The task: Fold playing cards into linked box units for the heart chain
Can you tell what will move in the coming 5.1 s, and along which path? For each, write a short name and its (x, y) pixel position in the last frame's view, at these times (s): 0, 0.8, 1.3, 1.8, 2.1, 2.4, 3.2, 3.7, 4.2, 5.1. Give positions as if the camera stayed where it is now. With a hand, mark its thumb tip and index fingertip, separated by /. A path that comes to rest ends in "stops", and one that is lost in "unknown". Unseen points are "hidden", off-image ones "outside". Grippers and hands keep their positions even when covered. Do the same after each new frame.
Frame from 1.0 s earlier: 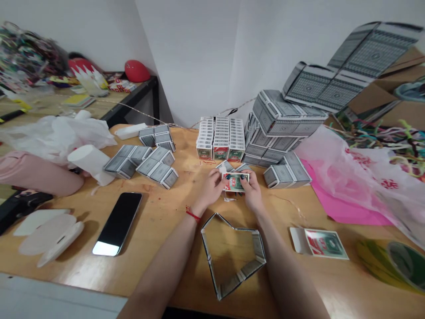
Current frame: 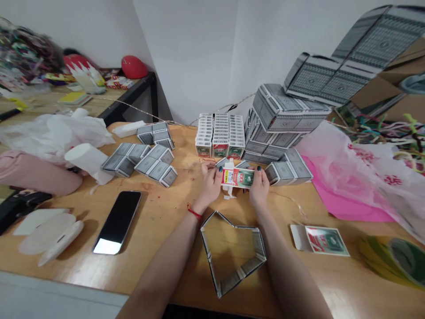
green and red card box with torn flap: (243, 178) (257, 170) (252, 171) (241, 170) (233, 174) (233, 175) (234, 176) (237, 171) (202, 169) (212, 173)
deck of playing cards: (228, 177) (211, 178) (216, 182) (211, 185) stops
playing card with red and yellow face: (228, 177) (211, 177) (215, 181) (214, 181) (214, 181) (214, 181) (214, 181) (214, 181) (214, 181) hidden
left hand: (220, 171)/(224, 174) (200, 169)/(201, 174) (208, 171)/(210, 167) (199, 166)/(202, 157) (209, 169)/(212, 162) (219, 174)/(222, 172) (235, 188)/(231, 165) (228, 185)/(217, 160) (205, 166)/(209, 161) (216, 177)/(218, 169)
right hand: (258, 170)/(249, 171) (262, 170)/(260, 170) (258, 169)/(255, 171) (251, 170)/(250, 168) (243, 172)/(242, 170) (241, 173)/(240, 170) (243, 172)/(241, 169) (245, 171)/(245, 168) (225, 189)/(228, 191) (231, 198)/(230, 200)

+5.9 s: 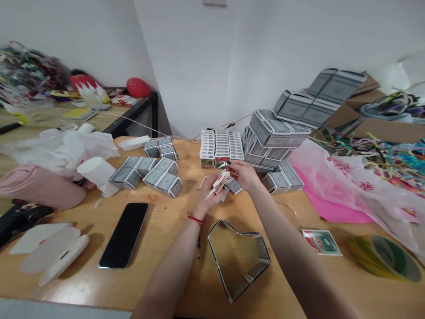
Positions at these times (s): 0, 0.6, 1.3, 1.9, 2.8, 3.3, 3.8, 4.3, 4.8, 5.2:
green and red card box with torn flap: (220, 184) (215, 182) (218, 184) (221, 185) (246, 179) (310, 171) hidden hidden hidden hidden
heart-shaped card chain: (238, 257) (238, 257) (238, 257) (238, 257) (238, 257) (238, 257) (238, 257) (228, 242) (237, 234) (237, 234)
right hand: (228, 164)/(230, 164) (226, 171)/(227, 170) (219, 183)/(210, 186) (229, 179)/(228, 169) (258, 180)/(262, 174) (321, 180)/(328, 174) (267, 235)/(260, 214) (244, 215)/(237, 206) (252, 182)/(248, 182) (240, 184)/(239, 182)

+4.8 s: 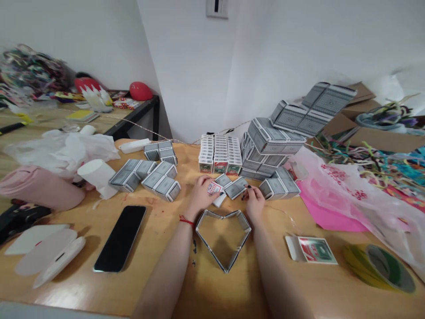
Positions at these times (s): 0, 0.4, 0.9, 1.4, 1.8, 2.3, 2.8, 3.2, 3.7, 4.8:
playing card with red and yellow face: (214, 188) (213, 183) (236, 184) (243, 185) (240, 183) (238, 181) (238, 180) (231, 183) (228, 185) (223, 191)
folded grey card unit: (233, 186) (233, 186) (233, 186) (233, 186) (233, 186) (227, 177) (224, 173) (213, 168) (214, 167) (218, 169)
left hand: (218, 194)/(216, 181) (218, 191)/(213, 175) (233, 205)/(230, 180) (220, 197)/(224, 194) (224, 196)/(229, 195) (223, 189)/(224, 184) (214, 182)/(214, 185) (209, 178)/(204, 175) (207, 176)/(205, 177) (212, 179)/(210, 186)
right hand: (250, 187)/(246, 187) (238, 189)/(237, 187) (239, 189)/(237, 189) (248, 188)/(247, 184) (244, 188)/(242, 185) (242, 187)/(240, 186) (244, 186)/(243, 185) (241, 190)/(236, 183) (233, 191)/(233, 187) (230, 194)/(232, 201)

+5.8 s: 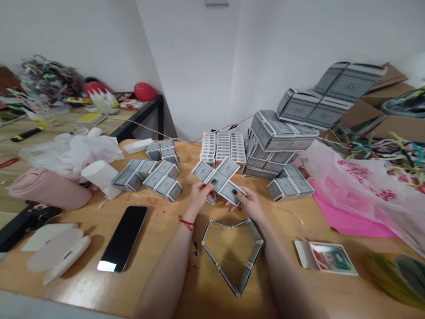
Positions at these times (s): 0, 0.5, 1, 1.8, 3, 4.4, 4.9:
playing card with red and yellow face: (230, 192) (225, 199) (227, 200) (228, 200) (235, 191) (246, 188) (248, 189)
folded grey card unit: (217, 174) (209, 185) (213, 188) (213, 188) (219, 186) (227, 193) (229, 194)
left hand: (214, 183)/(213, 187) (188, 173)/(194, 176) (196, 175)/(199, 177) (195, 177)/(198, 179) (206, 178)/(208, 175) (222, 190)/(221, 185) (222, 191)/(220, 186)
right hand: (236, 193)/(233, 193) (226, 199)/(224, 199) (227, 198)/(224, 203) (226, 198)/(225, 198) (234, 194)/(233, 188) (244, 189)/(246, 190) (245, 189)/(248, 192)

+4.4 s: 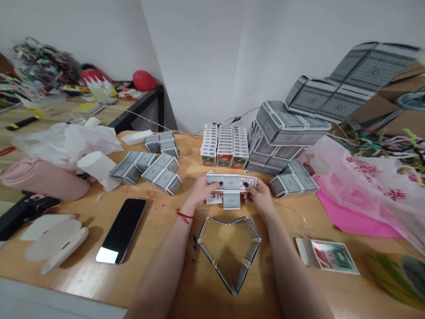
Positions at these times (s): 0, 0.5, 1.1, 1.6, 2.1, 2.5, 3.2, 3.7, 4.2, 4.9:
playing card with red and yellow face: (248, 183) (250, 184) (249, 185) (248, 185) (248, 183) (258, 178) (236, 191) stops
folded grey card unit: (228, 188) (230, 189) (230, 189) (229, 190) (228, 188) (232, 178) (220, 179) (224, 180) stops
left hand: (223, 185)/(222, 179) (223, 186)/(221, 181) (223, 186)/(221, 182) (221, 187)/(222, 183) (222, 186)/(221, 180) (212, 177)/(212, 182) (208, 172)/(212, 170) (209, 171)/(212, 171) (213, 172)/(216, 173) (215, 177)/(217, 173)
right hand: (246, 184)/(248, 186) (247, 184)/(250, 187) (247, 185)/(249, 188) (245, 185)/(245, 186) (246, 183)/(247, 186) (262, 179)/(259, 185) (236, 190)/(234, 186) (238, 189)/(237, 186) stops

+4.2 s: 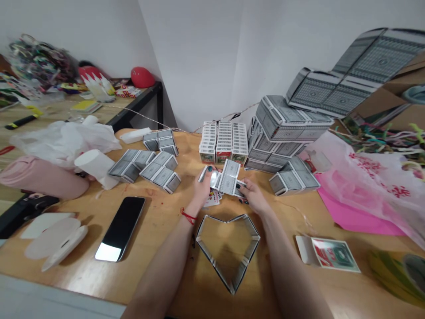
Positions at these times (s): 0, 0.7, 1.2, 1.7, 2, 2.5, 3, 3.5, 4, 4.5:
playing card with red and yellow face: (240, 188) (237, 190) (240, 188) (240, 188) (240, 187) (246, 183) stops
right hand: (236, 185)/(240, 188) (235, 186)/(238, 185) (240, 190)/(239, 178) (239, 191)/(236, 181) (238, 188)/(238, 186) (244, 181)/(246, 183) (242, 182)/(245, 184) (250, 177)/(247, 183) stops

